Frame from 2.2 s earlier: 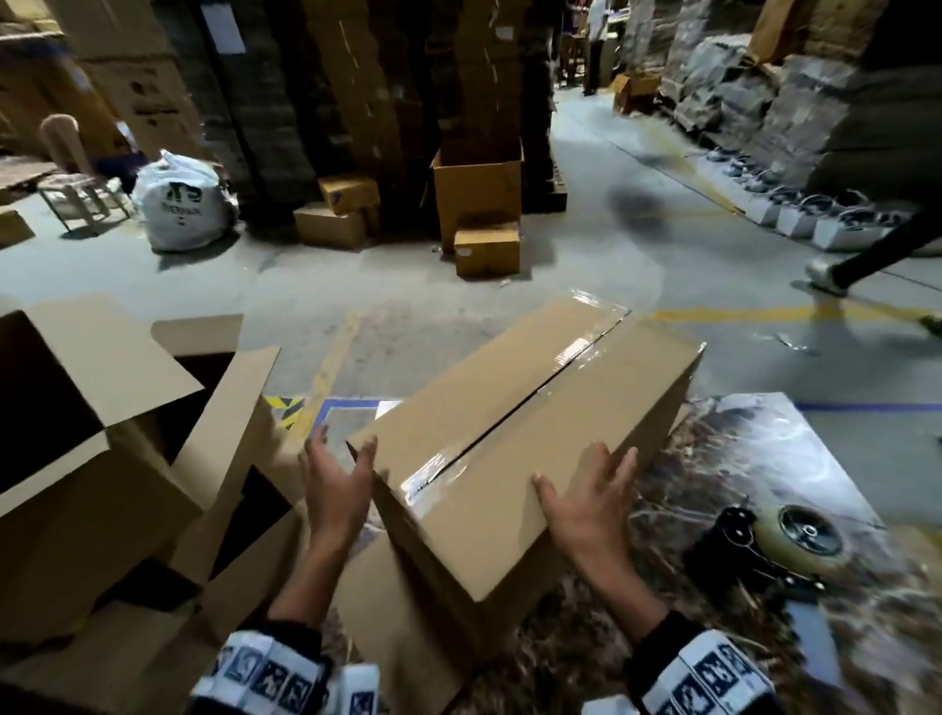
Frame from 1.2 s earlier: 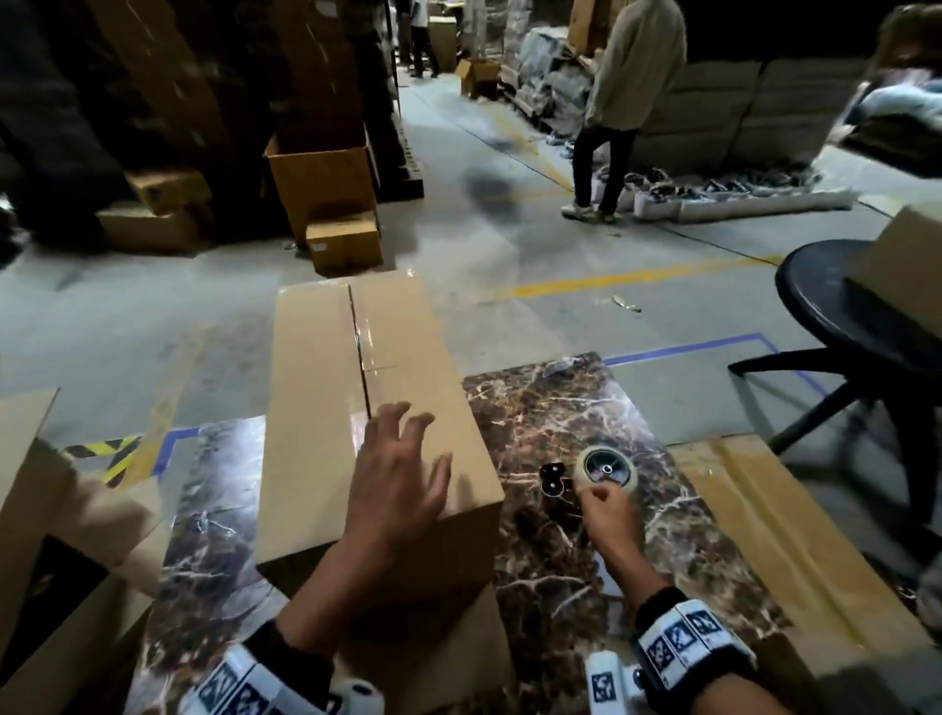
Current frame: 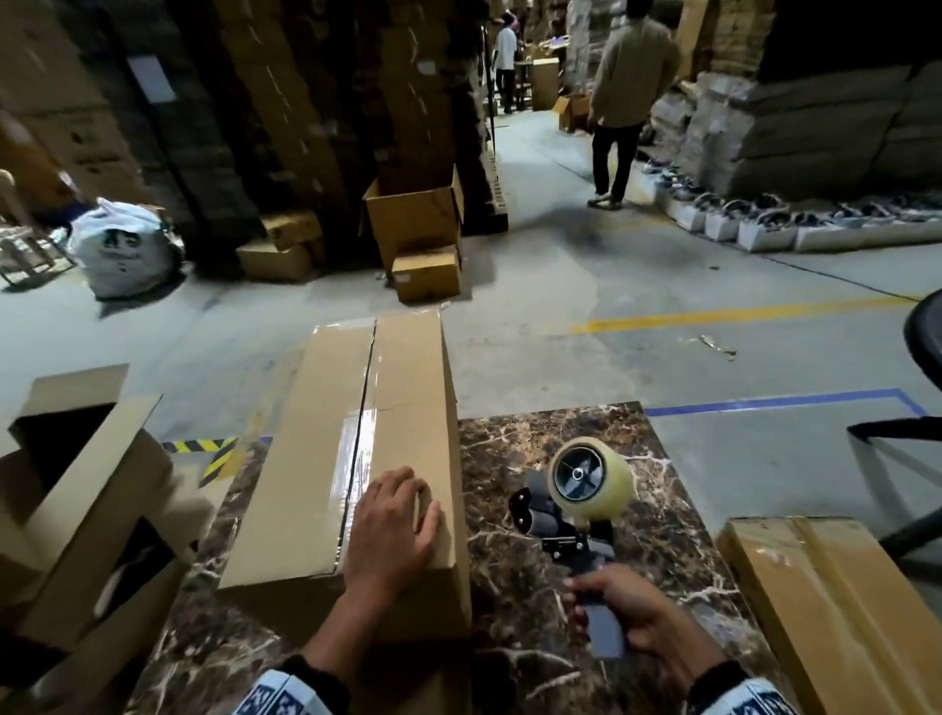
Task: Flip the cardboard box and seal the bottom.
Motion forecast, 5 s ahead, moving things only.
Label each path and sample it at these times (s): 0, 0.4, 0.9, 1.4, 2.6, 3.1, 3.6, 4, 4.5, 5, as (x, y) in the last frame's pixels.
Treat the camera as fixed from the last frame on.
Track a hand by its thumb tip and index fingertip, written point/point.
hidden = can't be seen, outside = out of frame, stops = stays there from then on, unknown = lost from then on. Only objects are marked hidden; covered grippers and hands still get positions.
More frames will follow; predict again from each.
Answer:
handheld tape dispenser with clear tape roll: (578, 512) (475, 435) (340, 453) (308, 471) (328, 506) (362, 493) (365, 525) (389, 509) (363, 509) (372, 522)
left hand: (438, 507)/(430, 496) (367, 445)/(401, 463) (277, 531)/(319, 522) (255, 569)/(272, 547) (191, 572)/(173, 556) (158, 566)/(138, 562) (193, 583)/(175, 578) (238, 588)/(252, 588) (233, 560)/(251, 571) (232, 558)/(261, 585)
right hand: (562, 596)/(569, 604) (487, 533)/(484, 500) (317, 560)/(332, 543) (305, 575)/(297, 570) (354, 569)/(331, 566) (358, 559)/(361, 545) (371, 570)/(370, 559) (415, 559)/(393, 552) (393, 556)/(388, 556) (431, 563)/(437, 559)

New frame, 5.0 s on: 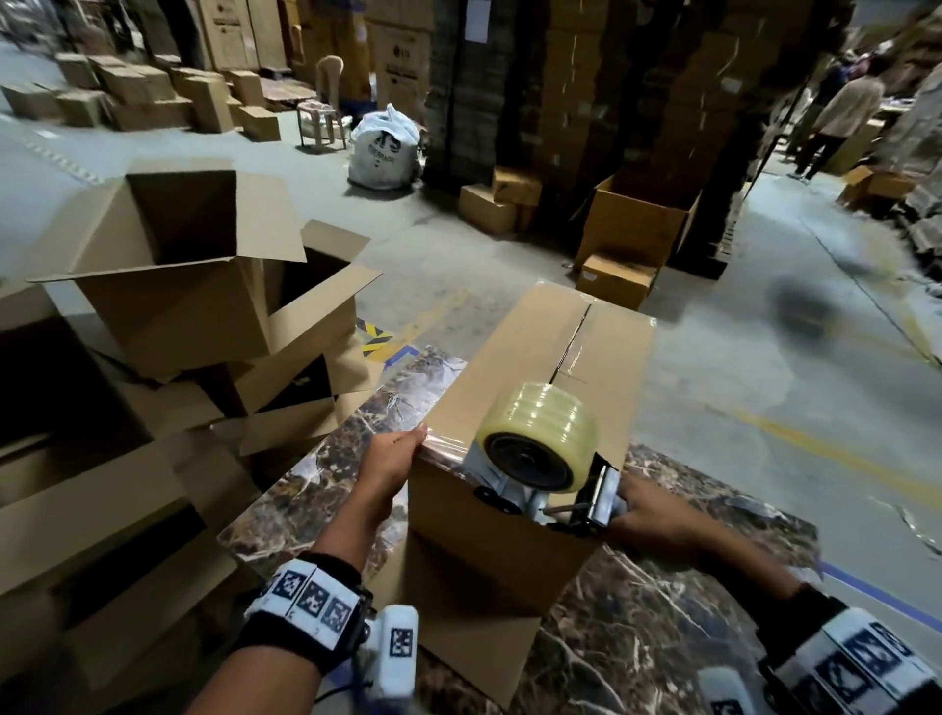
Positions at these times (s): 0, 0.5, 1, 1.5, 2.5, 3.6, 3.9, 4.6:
long brown cardboard box: (527, 450) (527, 450) (527, 450) (527, 450) (527, 450) (527, 450) (530, 424) (529, 425)
handheld tape dispenser with clear tape roll: (537, 464) (604, 482) (652, 512) (666, 533) (674, 594) (714, 652) stops
left hand: (425, 422)/(423, 455) (492, 496)/(498, 451) (496, 496)/(508, 469) (576, 545)/(580, 500) (553, 539)/(581, 502) (589, 543)/(595, 489) (563, 453)/(567, 423) (540, 453)/(538, 457)
right hand: (587, 531)/(592, 531) (639, 565)/(641, 553) (695, 596)/(697, 581) (698, 613)/(703, 592) (712, 696)/(713, 691) (688, 559)/(675, 576) (653, 433)/(630, 444) (680, 481)/(645, 475)

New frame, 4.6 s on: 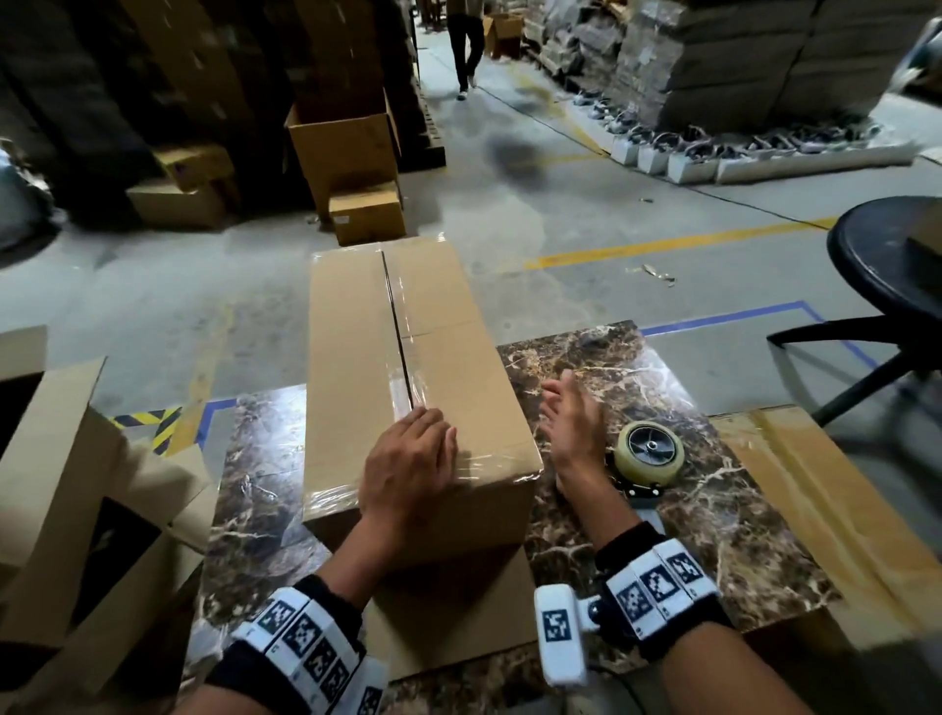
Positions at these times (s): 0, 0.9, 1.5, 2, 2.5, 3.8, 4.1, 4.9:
left hand: (451, 437)/(448, 439) (457, 432)/(449, 434) (475, 491)/(461, 425) (458, 481)/(449, 431) (459, 488)/(412, 449) (340, 475)/(266, 495) (341, 478)/(279, 480) (345, 483)/(294, 482)
right hand: (571, 372)/(542, 386) (522, 394)/(522, 370) (487, 477)/(480, 431) (494, 469)/(482, 433) (480, 485)/(480, 440) (442, 488)/(416, 433) (477, 482)/(453, 455) (464, 440)/(473, 393)

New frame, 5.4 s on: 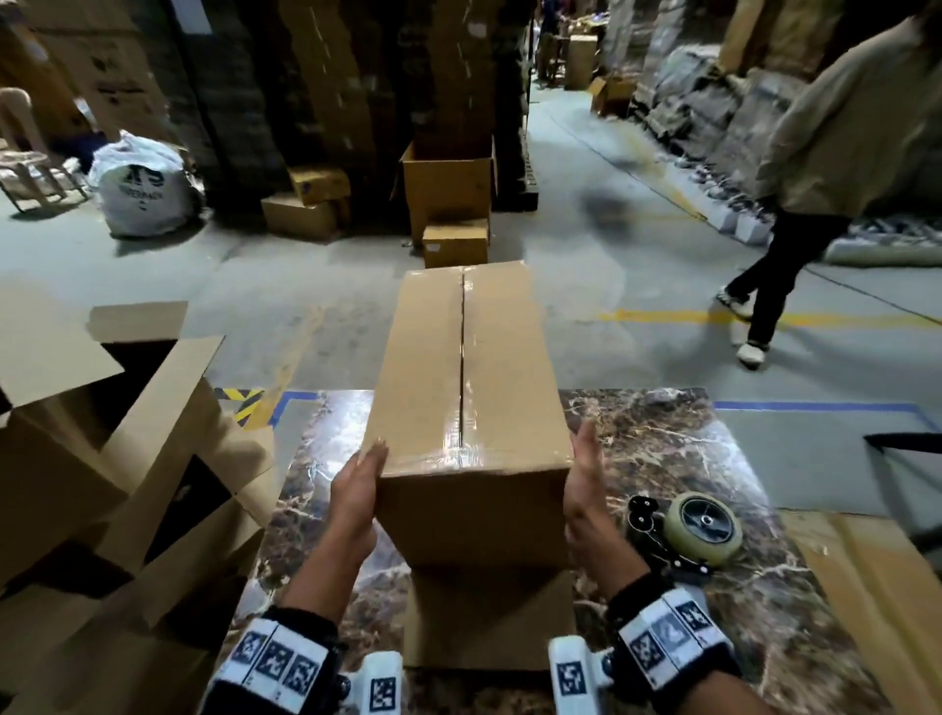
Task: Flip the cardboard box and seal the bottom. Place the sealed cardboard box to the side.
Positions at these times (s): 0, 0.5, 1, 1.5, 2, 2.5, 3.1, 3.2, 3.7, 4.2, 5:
long brown cardboard box: (471, 420) (496, 423) (486, 419) (505, 395) (427, 416) (425, 411) (424, 417) (414, 419) (421, 421) (442, 419) (442, 421)
left hand: (387, 443)/(390, 447) (402, 509)/(415, 520) (427, 429)/(401, 413) (413, 443)/(405, 440) (419, 399)/(387, 372) (451, 451)/(466, 426) (416, 379)/(377, 389) (375, 389)/(355, 378) (331, 424)/(291, 473) (332, 466)/(341, 448) (361, 451)/(363, 445)
right hand: (591, 406)/(568, 419) (405, 453)/(415, 438) (548, 452)/(601, 440) (533, 424)/(560, 423) (430, 482)/(456, 503) (455, 422)/(486, 421) (436, 443)/(496, 403) (454, 451)/(494, 408) (489, 385)/(493, 398) (595, 388)/(584, 398) (535, 458)/(521, 412)

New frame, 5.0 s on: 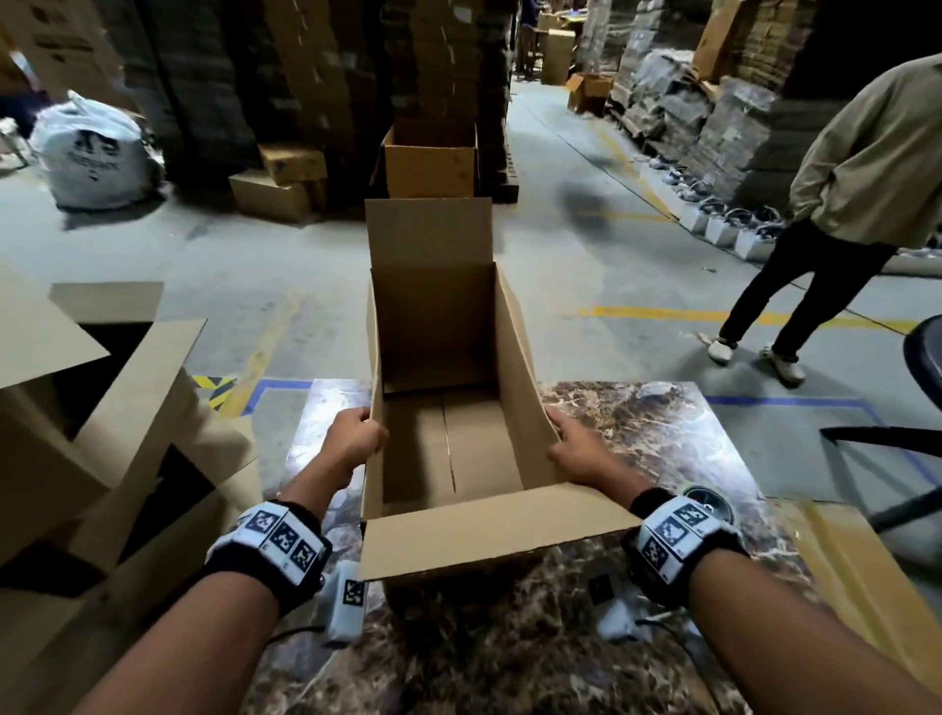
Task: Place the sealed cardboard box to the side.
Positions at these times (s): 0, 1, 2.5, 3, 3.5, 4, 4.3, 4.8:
long brown cardboard box: (453, 413) (478, 463) (446, 359) (450, 369) (461, 465) (480, 516) (474, 504) (459, 503)
left hand: (383, 444)/(385, 437) (442, 595)/(400, 570) (402, 317)/(399, 320) (414, 318)/(407, 300) (415, 405)/(388, 370) (409, 589)/(374, 552) (361, 579)/(355, 555) (351, 607)/(362, 597)
right hand: (557, 450)/(541, 404) (566, 571)/(561, 550) (502, 300)/(493, 300) (485, 335)/(494, 289) (533, 426)/(549, 383) (561, 621)/(577, 520) (560, 619)/(560, 560) (565, 574)/(608, 559)

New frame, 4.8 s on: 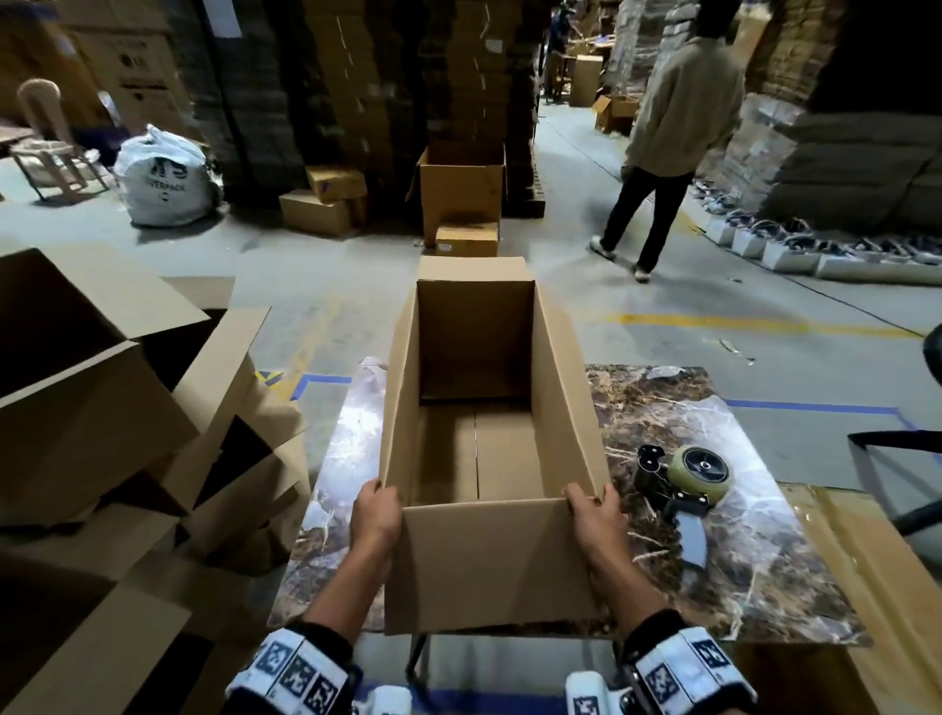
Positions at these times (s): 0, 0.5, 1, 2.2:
long brown cardboard box: (483, 427) (472, 429) (329, 358) outside
left hand: (398, 495)/(405, 496) (379, 512)/(391, 504) (205, 559)/(164, 515) outside
right hand: (567, 484)/(606, 483) (561, 476)/(570, 465) (465, 433)/(486, 382) outside

